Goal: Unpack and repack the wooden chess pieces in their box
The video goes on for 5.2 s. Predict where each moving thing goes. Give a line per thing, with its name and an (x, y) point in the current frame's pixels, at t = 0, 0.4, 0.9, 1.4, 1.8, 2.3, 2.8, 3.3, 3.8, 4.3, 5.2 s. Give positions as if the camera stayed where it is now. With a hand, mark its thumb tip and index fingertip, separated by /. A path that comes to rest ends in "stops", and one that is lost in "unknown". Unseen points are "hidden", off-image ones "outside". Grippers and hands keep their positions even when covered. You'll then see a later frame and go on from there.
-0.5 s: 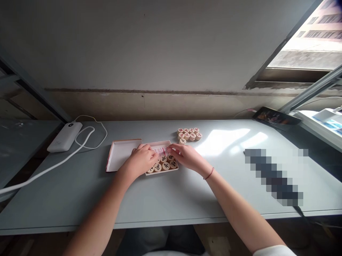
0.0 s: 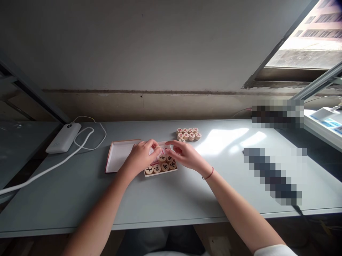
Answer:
round wooden chess piece: (164, 148) (184, 137) (187, 144) (188, 143) hidden hidden hidden hidden hidden hidden hidden
round wooden chess piece: hidden (160, 142) (165, 145) (172, 147) (189, 141) stops
round wooden chess piece: (162, 159) (162, 159) (162, 159) (162, 159) (162, 159) (162, 159) (162, 159) (162, 159) (162, 158) (169, 148) (192, 143)
left hand: (161, 149)/(158, 152) (163, 142)/(160, 142) (167, 150)/(166, 142) (172, 150)/(176, 145) (181, 144)/(183, 141) (181, 142)/(183, 142) (152, 145)/(150, 141) (148, 149)/(149, 147) (160, 156)/(159, 162) (164, 151)/(165, 150) (167, 157)/(168, 150)
right hand: (166, 151)/(165, 149) (186, 138)/(189, 145) (185, 141)/(193, 147) (190, 144)/(193, 145) (191, 146)/(190, 142) (191, 145)/(189, 141) (178, 146)/(174, 145) (171, 151)/(170, 156) (169, 153)/(173, 161) (172, 149)/(169, 150) (166, 157)/(166, 154)

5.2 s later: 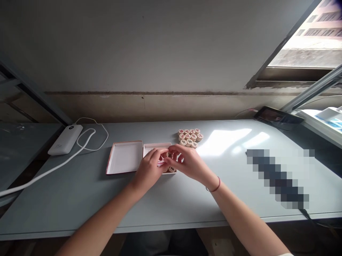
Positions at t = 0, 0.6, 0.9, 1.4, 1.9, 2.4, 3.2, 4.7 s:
round wooden chess piece: (166, 156) (194, 143) stops
round wooden chess piece: (171, 160) (171, 160) (171, 160) (171, 160) (171, 160) (171, 161) (205, 140) (203, 147)
round wooden chess piece: hidden hidden hidden hidden hidden hidden (158, 145) (203, 144)
left hand: (169, 159)/(170, 152) (142, 154)/(148, 150) (143, 154)/(148, 151) (143, 154)/(148, 152) (149, 153)/(150, 154) (170, 160)/(168, 165) (159, 149)/(159, 143) (142, 154)/(147, 148)
right hand: (167, 159)/(167, 156) (196, 146)/(197, 145) (194, 145)/(196, 145) (196, 147)/(198, 145) (192, 143)/(192, 141) (175, 155)/(170, 156) (208, 139)/(205, 138) (203, 148)/(205, 145)

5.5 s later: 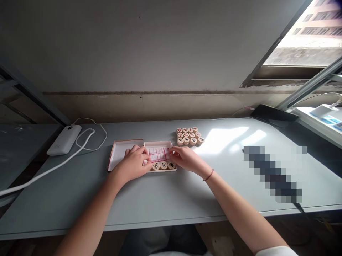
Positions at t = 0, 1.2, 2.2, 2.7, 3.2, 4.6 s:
round wooden chess piece: (149, 166) (183, 150) (182, 150) hidden hidden hidden
round wooden chess piece: hidden (153, 144) (183, 147) (183, 146) hidden hidden
round wooden chess piece: (156, 166) (156, 166) (156, 166) (156, 166) (156, 166) (170, 155)
left hand: (149, 162)/(150, 167) (154, 149)/(154, 142) (161, 159)/(162, 156) (155, 156)/(160, 157) (157, 156)/(162, 153) (166, 158)/(165, 158)
right hand: (171, 155)/(170, 159) (186, 149)/(194, 154) (183, 150)/(189, 155) (184, 150)/(190, 155) (173, 153)/(178, 157) (174, 156)/(178, 161)

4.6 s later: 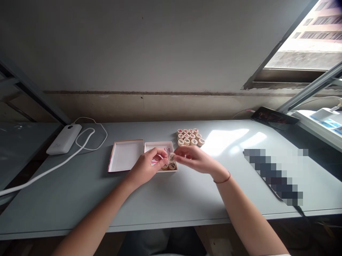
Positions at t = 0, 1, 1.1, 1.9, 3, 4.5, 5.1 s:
white chess box tray: (160, 157) (160, 157) (160, 157) (160, 157) (161, 166) stops
round wooden chess piece: (172, 156) (190, 150) (190, 150) hidden hidden hidden hidden
round wooden chess piece: (162, 157) (190, 147) (190, 146) hidden (190, 147) stops
round wooden chess piece: (165, 166) (165, 166) (165, 166) (166, 166) (164, 174) (196, 152) (197, 151)
round wooden chess piece: hidden hidden hidden hidden hidden (160, 155) (165, 161)
left hand: (168, 159)/(166, 159) (166, 163)/(168, 160) (166, 163)/(167, 160) (166, 168)/(166, 167) (169, 175)/(163, 175) (164, 151)/(159, 163) (169, 165)/(168, 146)
right hand: (175, 157)/(179, 163) (191, 153)/(200, 155) (190, 154)/(199, 155) (178, 158)/(188, 160) (175, 160)/(179, 164) (193, 152)/(198, 158) (169, 164)/(170, 158)

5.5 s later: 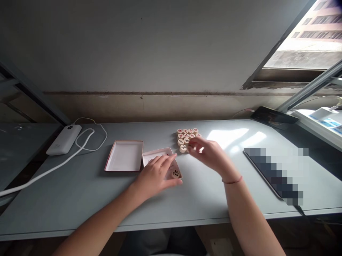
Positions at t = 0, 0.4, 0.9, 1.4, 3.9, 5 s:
folded plastic chessboard sheet: (158, 157) (158, 157) (158, 157) (158, 157) (158, 157) (191, 161)
round wooden chess piece: (175, 174) (173, 172) (173, 174) (172, 164) hidden hidden
round wooden chess piece: hidden hidden hidden (173, 172) (202, 149) hidden
left hand: (181, 182)/(177, 156) (175, 180)/(175, 170) (174, 178)/(176, 174) (173, 167)/(175, 160) (162, 252)/(177, 248) (145, 173)/(143, 172)
right hand: (189, 151)/(189, 151) (196, 152)/(199, 152) (195, 146)/(198, 143) (174, 165)/(175, 167) (194, 151)/(205, 157) (198, 160)/(199, 153)

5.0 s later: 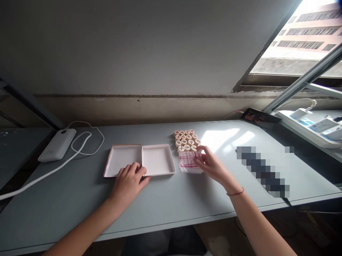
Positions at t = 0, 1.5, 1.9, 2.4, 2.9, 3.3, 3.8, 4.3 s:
white chess box tray: (158, 160) (158, 160) (158, 160) (158, 160) (158, 160) (158, 160) (158, 160) (163, 154)
left hand: (145, 176)/(143, 174) (155, 179)/(152, 184) (155, 178)/(151, 185) (156, 178)/(151, 184) (155, 178)/(151, 185) (156, 178)/(151, 184) (160, 173)/(157, 177) (154, 170)/(159, 172)
right hand: (196, 160)/(197, 153) (165, 178)/(170, 183) (165, 177)/(170, 183) (166, 178)/(170, 183) (166, 178)/(170, 182) (168, 179)/(171, 183) (197, 169)/(196, 164) (191, 163)/(195, 165)

